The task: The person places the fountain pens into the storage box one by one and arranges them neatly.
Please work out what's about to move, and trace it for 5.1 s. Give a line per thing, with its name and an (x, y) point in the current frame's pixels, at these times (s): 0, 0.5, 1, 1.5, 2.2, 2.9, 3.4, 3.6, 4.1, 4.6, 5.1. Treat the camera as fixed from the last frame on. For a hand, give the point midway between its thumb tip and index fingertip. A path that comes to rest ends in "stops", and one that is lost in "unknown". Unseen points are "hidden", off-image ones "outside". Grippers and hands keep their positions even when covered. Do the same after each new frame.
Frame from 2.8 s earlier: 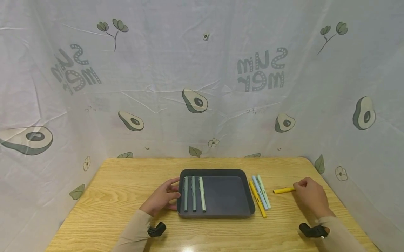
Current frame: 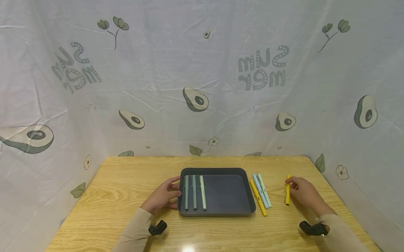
yellow fountain pen: (288, 190) (282, 186) (281, 182) (278, 184) (263, 178) (231, 180) (216, 187) (215, 189) stops
right hand: (292, 186) (287, 190) (285, 182) (281, 182) (266, 176) (235, 179) (220, 186) (218, 188) (219, 184) stops

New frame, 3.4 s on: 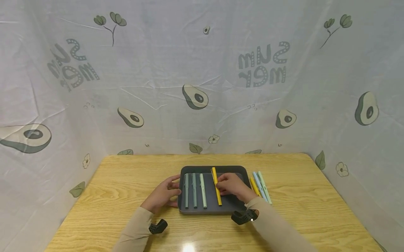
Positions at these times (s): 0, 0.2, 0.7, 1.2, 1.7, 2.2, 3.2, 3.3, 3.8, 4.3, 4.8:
pale green fountain pen: (265, 187) (265, 187) (265, 187) (265, 187) (265, 187) (265, 187) (265, 187) (265, 187) (265, 187) (268, 187) (280, 189)
right hand: (220, 184) (219, 186) (219, 182) (220, 180) (218, 181) (215, 183) (245, 174) (256, 174) (269, 183) (268, 183) (279, 184)

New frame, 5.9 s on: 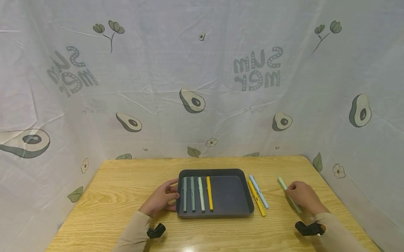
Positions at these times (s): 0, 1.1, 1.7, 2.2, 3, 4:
pale green fountain pen: (289, 194) (284, 183) (279, 183) (272, 183) (243, 184) (221, 193)
right hand: (291, 191) (286, 177) (282, 173) (275, 173) (246, 174) (222, 184)

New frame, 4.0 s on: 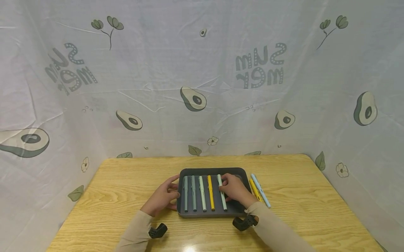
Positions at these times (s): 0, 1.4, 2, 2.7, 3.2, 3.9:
light blue fountain pen: (261, 190) (261, 190) (261, 191) (275, 191) (286, 192) (286, 191)
right hand: (224, 184) (256, 172) (263, 187) (277, 188) (288, 189) (288, 188)

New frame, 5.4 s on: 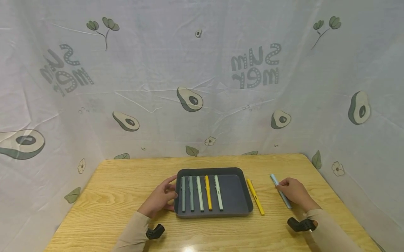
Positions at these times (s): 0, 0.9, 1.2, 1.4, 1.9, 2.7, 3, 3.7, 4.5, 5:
light blue fountain pen: (281, 190) (282, 191) (282, 186) (280, 184) (276, 183) (256, 179) (242, 181) (228, 189) stops
right hand: (282, 186) (284, 186) (285, 181) (283, 179) (278, 178) (258, 171) (245, 172) (230, 181) stops

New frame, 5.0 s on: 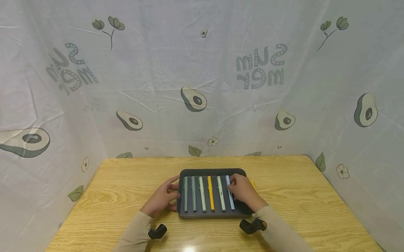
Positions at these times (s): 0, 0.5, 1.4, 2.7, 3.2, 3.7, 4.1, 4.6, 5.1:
yellow fountain pen: (254, 187) (254, 187) (259, 198) (272, 197) (275, 196) (274, 197) (273, 198) (272, 198) (278, 198)
right hand: (234, 183) (255, 174) (260, 190) (272, 190) (275, 190) (273, 191) (272, 192) (273, 193) (278, 193)

